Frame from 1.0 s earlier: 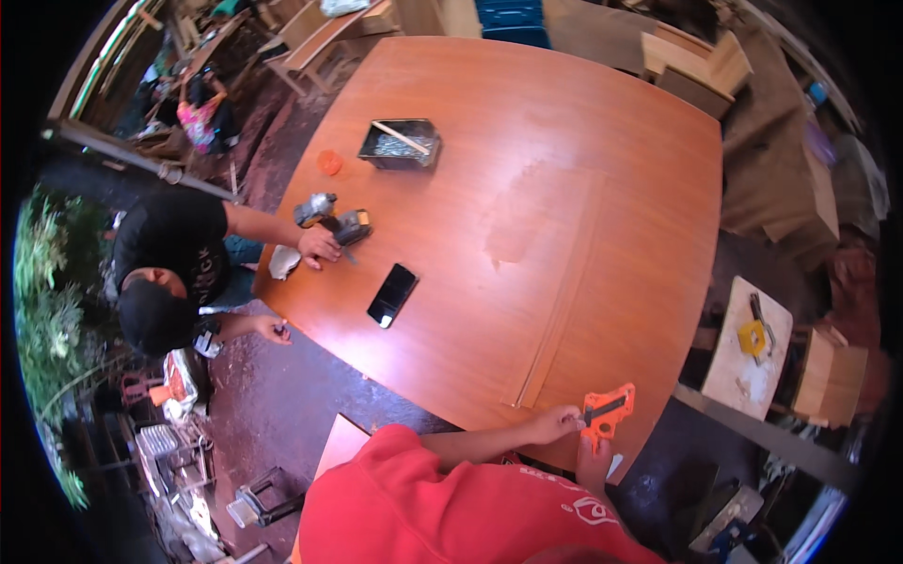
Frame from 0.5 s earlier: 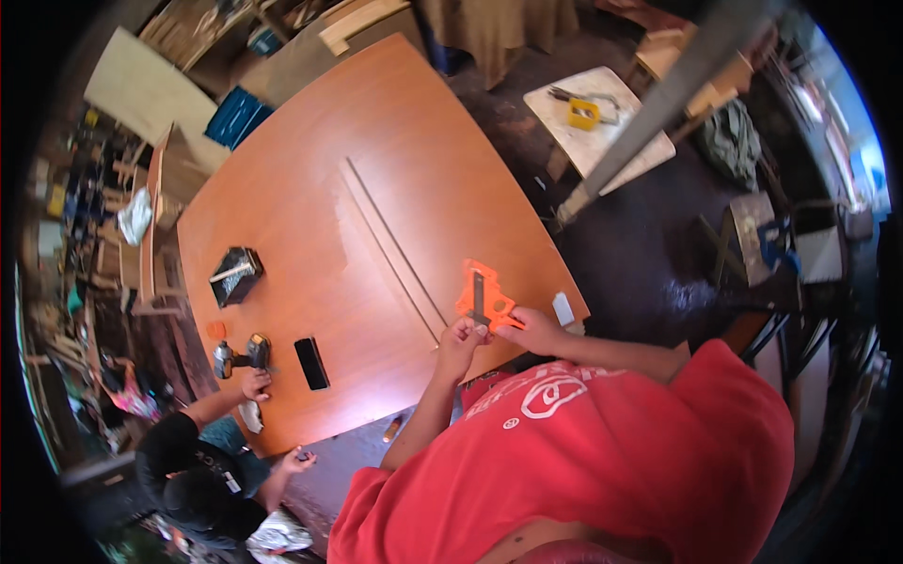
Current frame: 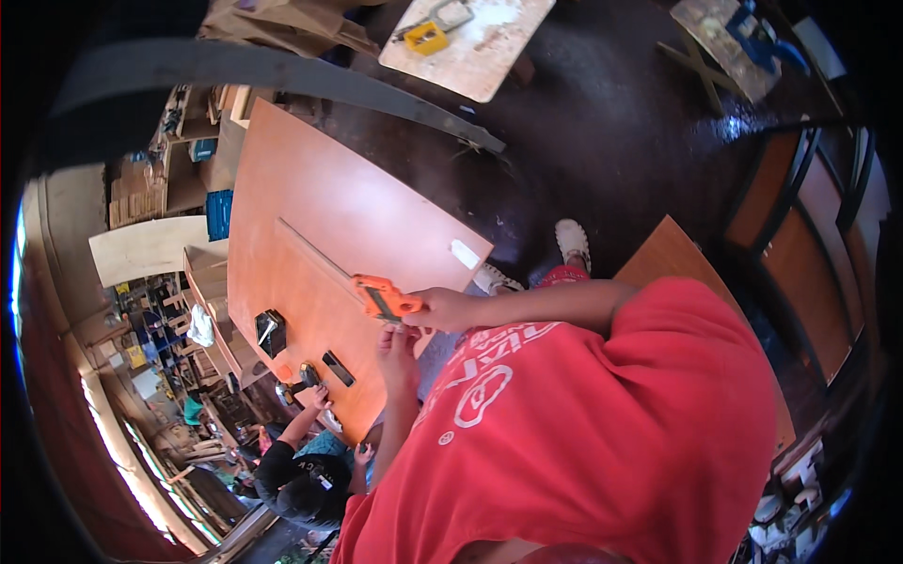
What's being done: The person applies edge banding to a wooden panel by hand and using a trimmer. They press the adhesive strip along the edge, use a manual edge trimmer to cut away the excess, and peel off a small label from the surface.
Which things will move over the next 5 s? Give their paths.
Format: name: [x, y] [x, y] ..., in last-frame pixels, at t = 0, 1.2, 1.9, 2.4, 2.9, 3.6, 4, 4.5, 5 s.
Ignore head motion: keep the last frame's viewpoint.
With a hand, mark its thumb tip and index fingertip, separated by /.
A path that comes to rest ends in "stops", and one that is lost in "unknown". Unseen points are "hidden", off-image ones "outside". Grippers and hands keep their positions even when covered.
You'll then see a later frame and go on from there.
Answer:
orange edge trimmer: [384, 299] [538, 172] [414, 261] [372, 277] [381, 218] [461, 176] [511, 164] [508, 169] [505, 173]
left hand: [400, 324]/[403, 324] [449, 313]/[438, 277] [417, 302]/[416, 295] [390, 312]/[397, 311] [427, 304]/[432, 308] [460, 343]/[463, 347] [460, 342]/[462, 347] [453, 338]/[455, 340] [461, 344]/[464, 347]
right hand: [406, 317]/[402, 315] [536, 195]/[533, 190] [440, 278]/[441, 266] [400, 287]/[405, 280] [393, 234]/[397, 231] [476, 193]/[484, 190] [530, 179]/[537, 172] [526, 183]/[533, 177] [523, 185]/[529, 178]

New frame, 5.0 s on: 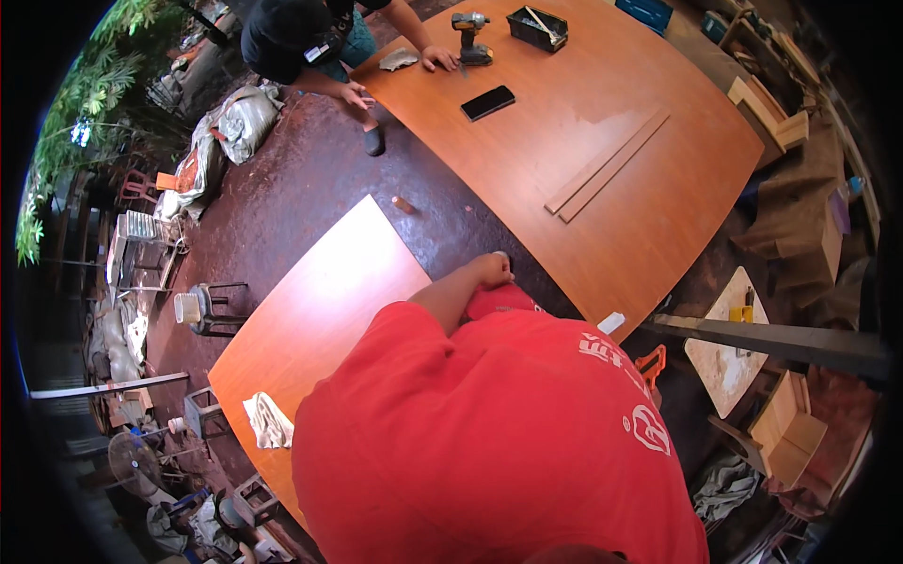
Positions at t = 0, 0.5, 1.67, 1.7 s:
orange edge trimmer: [650, 365] [646, 368] [631, 325] [629, 315]
left hand: [511, 276]/[503, 275] [509, 278]/[501, 276] [487, 233]/[482, 231] [481, 235]/[477, 232]
right hand: [639, 378]/[640, 381] [637, 381]/[637, 387] [620, 336]/[620, 341] [617, 327]/[618, 332]

